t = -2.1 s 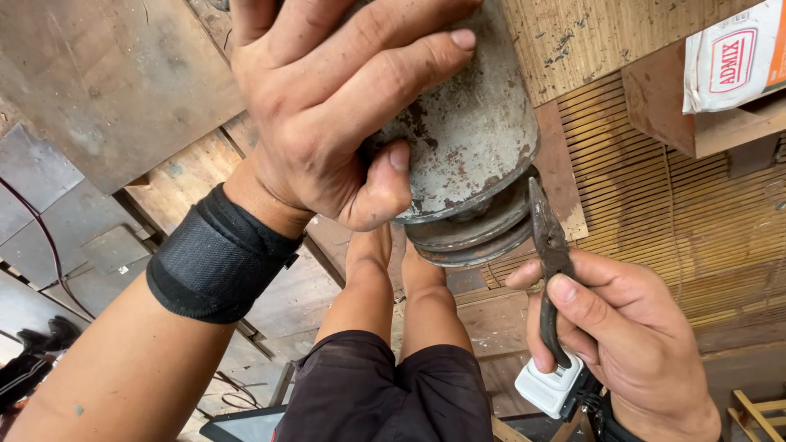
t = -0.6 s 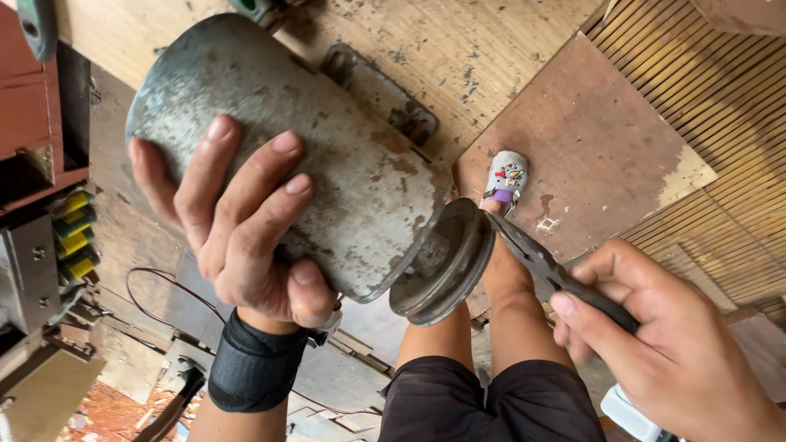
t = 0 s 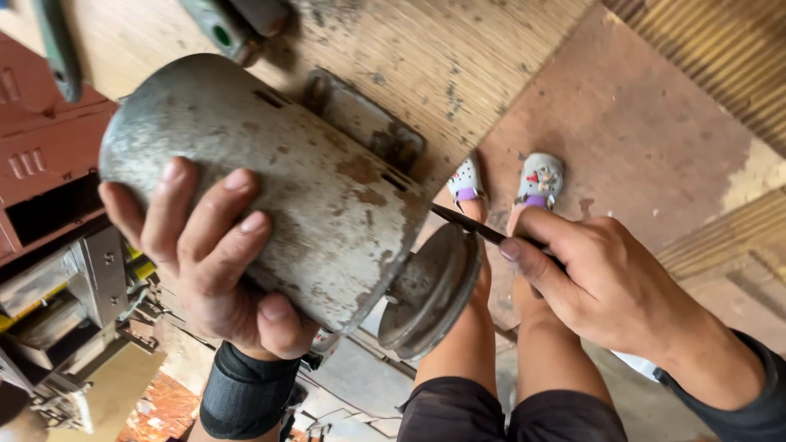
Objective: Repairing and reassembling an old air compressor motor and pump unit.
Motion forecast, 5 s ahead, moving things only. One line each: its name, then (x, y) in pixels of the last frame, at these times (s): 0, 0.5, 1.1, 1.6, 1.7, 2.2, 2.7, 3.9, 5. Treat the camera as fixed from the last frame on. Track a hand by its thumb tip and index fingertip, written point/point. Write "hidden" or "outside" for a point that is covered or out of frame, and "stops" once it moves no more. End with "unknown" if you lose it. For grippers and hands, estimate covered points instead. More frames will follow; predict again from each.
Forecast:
gray electric motor with pulley: (276, 196) (253, 209) (243, 236) (243, 241) (243, 236) (263, 242) (265, 245) (205, 200) (236, 207)
needle-nose pliers: (494, 236) (499, 232) (488, 231) (487, 227) (487, 227) (487, 223) (522, 248) (473, 392) (306, 358)
left hand: (265, 304)/(271, 213) (247, 310)/(271, 216) (227, 317)/(258, 223) (221, 314)/(262, 217) (219, 315)/(260, 218) (249, 302)/(250, 219) (269, 288)/(242, 211) (329, 247)/(276, 181) (284, 250)/(307, 221)
right hand: (508, 248)/(517, 246) (500, 241)/(527, 260) (488, 240)/(508, 253) (497, 236)/(516, 250) (490, 238)/(509, 254) (477, 225)/(522, 244) (534, 271)/(558, 286) (480, 423)/(517, 417) (309, 360)/(311, 360)

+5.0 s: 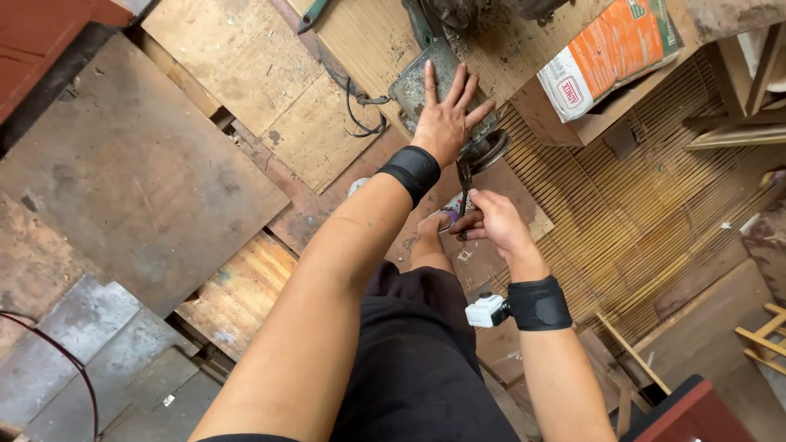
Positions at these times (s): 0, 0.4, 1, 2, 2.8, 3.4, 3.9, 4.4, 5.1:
gray electric motor with pulley: (440, 96) (445, 102) (460, 112) (453, 106) (432, 111) (458, 138) (472, 134) (478, 140) (480, 137)
needle-nose pliers: (464, 196) (461, 193) (459, 185) (492, 179) (560, 158) (559, 149) (539, 163) (540, 171) (545, 163)
left hand: (454, 131)/(494, 98) (461, 129)/(499, 100) (458, 139)/(504, 107) (456, 138)/(500, 107) (458, 161)/(476, 102) (462, 124)/(418, 92) (447, 135)/(444, 90) (462, 127)/(449, 94) (481, 104)/(433, 110)
right hand: (474, 190)/(463, 203) (470, 185)/(458, 197) (460, 189)/(455, 210) (502, 169)/(490, 184) (564, 183)/(561, 193) (550, 168)/(553, 175) (526, 166)/(519, 171) (530, 171)/(520, 173) (513, 175)/(523, 172)

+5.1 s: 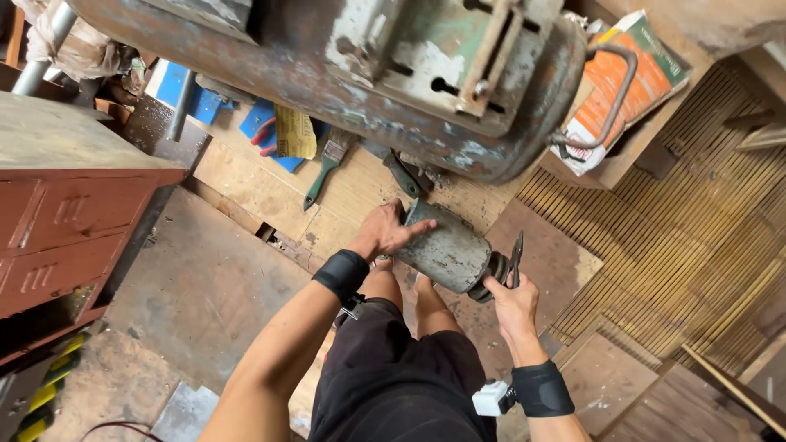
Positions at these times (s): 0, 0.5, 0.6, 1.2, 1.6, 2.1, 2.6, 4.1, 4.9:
gray electric motor with pulley: (445, 247) (445, 251) (445, 250) (444, 249) (440, 245) (430, 238) (429, 230) (430, 262) (429, 288)
needle-nose pliers: (516, 260) (521, 252) (520, 250) (516, 247) (517, 249) (543, 243) (548, 238) (517, 299) (483, 277)
left hand: (434, 224)/(397, 226) (425, 225)/(397, 226) (424, 222)/(393, 228) (422, 226)/(401, 213) (414, 235)/(395, 206) (396, 237)/(377, 211) (399, 245)/(376, 222) (392, 254)/(375, 231) (408, 252)/(389, 242)
right hand: (486, 277)/(495, 271) (493, 274)/(506, 278) (493, 271)/(506, 273) (493, 266)/(500, 265) (498, 263)/(516, 275) (524, 254)/(537, 269) (532, 247)/(538, 261) (508, 306)/(501, 309) (488, 284)/(482, 285)

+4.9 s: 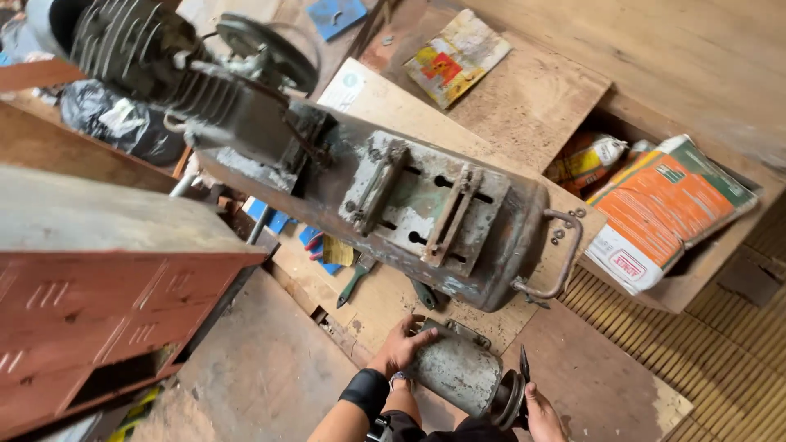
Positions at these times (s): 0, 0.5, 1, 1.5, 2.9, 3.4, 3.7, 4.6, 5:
gray electric motor with pulley: (457, 371) (458, 364) (460, 378) (470, 390) outside (502, 357) (461, 298) (449, 268) (448, 267)
needle-nose pliers: (524, 371) (534, 364) (537, 376) (550, 378) (663, 394) (508, 50) (385, 90) (387, 119) (382, 116)
left hand: (433, 330)/(419, 314) (435, 326)/(427, 318) (436, 338)/(425, 328) (441, 360)/(430, 341) outside/(390, 389) (405, 354)/(355, 273) (391, 344)/(339, 295) (406, 313)/(364, 291) (420, 319)/(369, 300)
right hand: (527, 381)/(524, 379) (544, 374)/(518, 378) (525, 382)/(513, 381) (542, 388)/(527, 382) outside/(607, 401) (547, 62)/(505, 124) (415, 92)/(426, 134) (410, 120)/(416, 157) (416, 119)/(419, 150)

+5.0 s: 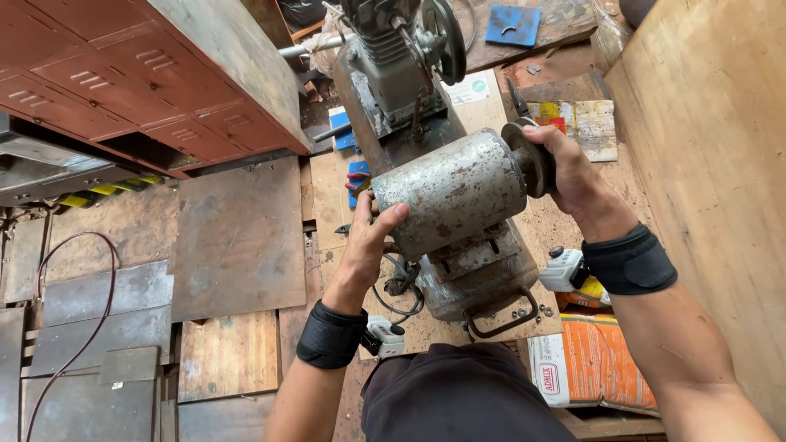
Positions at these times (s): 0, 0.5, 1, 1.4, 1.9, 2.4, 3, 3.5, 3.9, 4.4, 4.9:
gray electric motor with pulley: (450, 193) (458, 200) (458, 204) (446, 205) (448, 204) (516, 164) stops
needle-nose pliers: (519, 104) (520, 112) (528, 120) (524, 115) (514, 123) (557, 158) (565, 213) (531, 235) (541, 265) (521, 256) (497, 283)
left hand: (401, 211)/(385, 188) (414, 216)/(390, 194) (414, 227)/(392, 191) (398, 233)/(381, 190) (403, 233)/(376, 191) (309, 232)/(313, 195) (295, 225)/(293, 193) (298, 204)/(301, 173) (344, 173)/(349, 143) (408, 162)/(431, 145) (397, 167)/(428, 165)
right hand: (533, 127)/(513, 149) (543, 133)/(520, 149) (546, 140)/(518, 155) (534, 152)/(514, 165) (537, 143)/(504, 152) (554, 170)/(531, 161) (547, 198)/(570, 187) (498, 220)/(535, 213) (531, 241)/(541, 244) (506, 236)/(514, 246) (488, 262)/(496, 272)

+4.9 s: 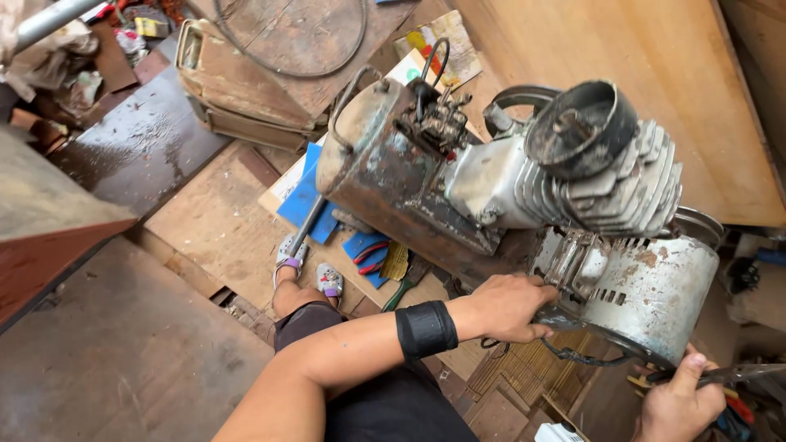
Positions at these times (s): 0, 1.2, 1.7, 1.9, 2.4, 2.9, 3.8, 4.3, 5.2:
gray electric motor with pulley: (648, 292) (575, 276) (573, 255) (584, 254) (624, 266) (618, 266) (623, 274) (663, 273) (677, 292)
needle-nose pliers: (731, 374) (685, 299) hidden hidden hidden hidden (712, 237) (722, 371) hidden
left hand: (549, 339)/(548, 305) (530, 301)/(549, 273) (516, 279)/(529, 267) (523, 282)/(537, 257) (512, 259)/(515, 226) (544, 277)/(560, 255) (600, 247)/(594, 214) (612, 235)/(590, 235) (606, 252)/(580, 254)
right hand: (697, 358)/(679, 348) (657, 304)/(657, 313) unknown

